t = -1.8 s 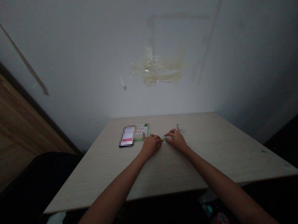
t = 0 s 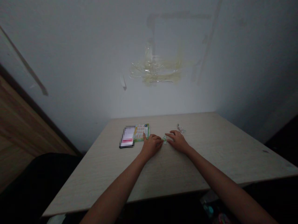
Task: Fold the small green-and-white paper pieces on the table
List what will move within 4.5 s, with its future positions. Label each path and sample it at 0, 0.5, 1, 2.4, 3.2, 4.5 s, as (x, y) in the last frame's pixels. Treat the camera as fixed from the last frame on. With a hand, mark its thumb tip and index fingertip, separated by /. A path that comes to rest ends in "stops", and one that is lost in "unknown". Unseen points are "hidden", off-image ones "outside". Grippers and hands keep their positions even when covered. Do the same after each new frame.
right hand: (167, 140)/(166, 134) (167, 139)/(167, 137) (166, 138)/(165, 134) (166, 139)/(164, 138) (169, 142)/(165, 142) (167, 145)/(165, 145)

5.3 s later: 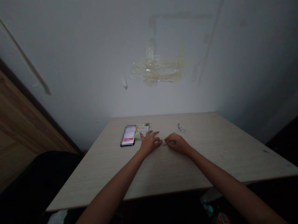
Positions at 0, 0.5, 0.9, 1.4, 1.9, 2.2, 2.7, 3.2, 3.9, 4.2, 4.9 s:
left hand: (161, 143)/(161, 143) (162, 142)/(163, 143) (162, 142)/(163, 143) (163, 143)/(163, 142) (163, 143)/(163, 142) (162, 142)/(162, 141) (161, 143)/(163, 143) (160, 144)/(163, 143) (162, 146)/(163, 145) (163, 147)/(163, 145) (164, 149)/(164, 146)

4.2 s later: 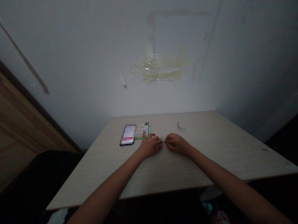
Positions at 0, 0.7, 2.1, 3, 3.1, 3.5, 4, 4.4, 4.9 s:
left hand: (162, 146)/(163, 144) (163, 147)/(164, 145) (162, 143)/(162, 143) (162, 143)/(163, 143) (162, 143)/(163, 143) (162, 143)/(163, 142) (161, 144)/(163, 142) (160, 145)/(163, 141) (160, 146)/(163, 138)
right hand: (168, 145)/(164, 145) (168, 146)/(164, 145) (166, 143)/(165, 145) (165, 142)/(165, 144) (165, 142)/(165, 144) (168, 141)/(166, 142) (168, 142)/(166, 143) (169, 142)/(165, 142) (168, 142)/(164, 138)

